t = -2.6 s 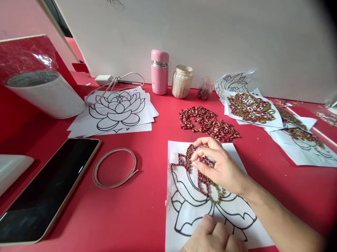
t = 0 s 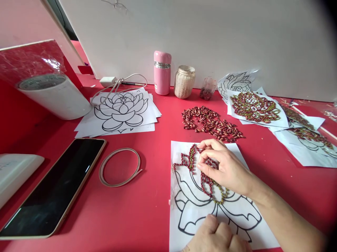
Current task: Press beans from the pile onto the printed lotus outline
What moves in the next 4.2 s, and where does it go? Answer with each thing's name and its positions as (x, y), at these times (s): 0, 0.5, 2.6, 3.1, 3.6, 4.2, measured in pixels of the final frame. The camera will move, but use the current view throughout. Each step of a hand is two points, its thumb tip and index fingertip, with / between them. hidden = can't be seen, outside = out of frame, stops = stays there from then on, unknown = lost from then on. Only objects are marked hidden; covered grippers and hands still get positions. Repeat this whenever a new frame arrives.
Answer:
red speckled bean: (197, 165) (192, 173) hidden hidden hidden hidden
red speckled bean: hidden hidden hidden (194, 116) (205, 131) (199, 165)
right hand: (201, 164)/(203, 168) (197, 169)/(198, 176) (212, 122)/(208, 122) (196, 116)/(196, 120) (204, 130)/(205, 131) (202, 163)/(201, 166)

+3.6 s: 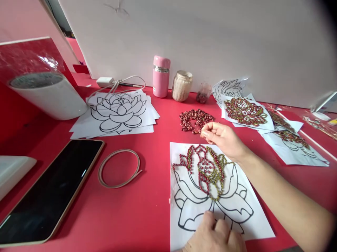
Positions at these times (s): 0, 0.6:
red speckled bean: (202, 134) (197, 165)
right hand: (201, 132)/(202, 134) (200, 163)/(199, 167)

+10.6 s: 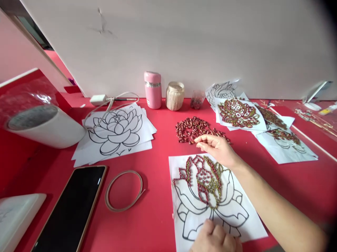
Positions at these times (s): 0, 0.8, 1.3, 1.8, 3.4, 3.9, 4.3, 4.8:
red speckled bean: (195, 143) (192, 190) (190, 190) (191, 187) hidden hidden hidden hidden
red speckled bean: hidden hidden hidden hidden hidden hidden (198, 135) (199, 186)
left hand: (235, 242)/(233, 245) outside/(239, 246) outside/(239, 246) (239, 244)/(237, 248) unknown
right hand: (199, 144)/(197, 143) (197, 190)/(194, 192) (195, 189)/(192, 192) (194, 187)/(194, 186) (198, 148)/(193, 147) (190, 135)/(189, 138) (199, 135)/(198, 136) (202, 186)/(200, 186)

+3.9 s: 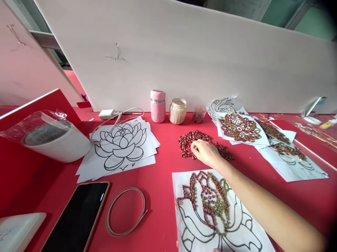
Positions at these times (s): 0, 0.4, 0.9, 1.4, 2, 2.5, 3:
red speckled bean: hidden (202, 150) (206, 206) (199, 211) stops
right hand: (194, 148)/(193, 152) (203, 149)/(202, 150) (209, 206)/(207, 206) (204, 209)/(201, 213) (203, 210)/(202, 214) stops

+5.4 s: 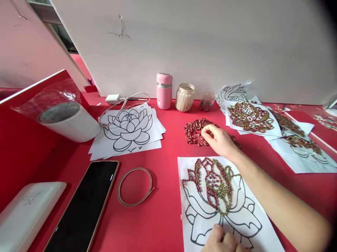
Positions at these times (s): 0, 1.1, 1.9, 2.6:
red speckled bean: (202, 133) (206, 192) (201, 195) (206, 184)
right hand: (204, 134)/(202, 135) (210, 192)/(207, 194) (203, 195)/(203, 196) (207, 185)/(208, 187)

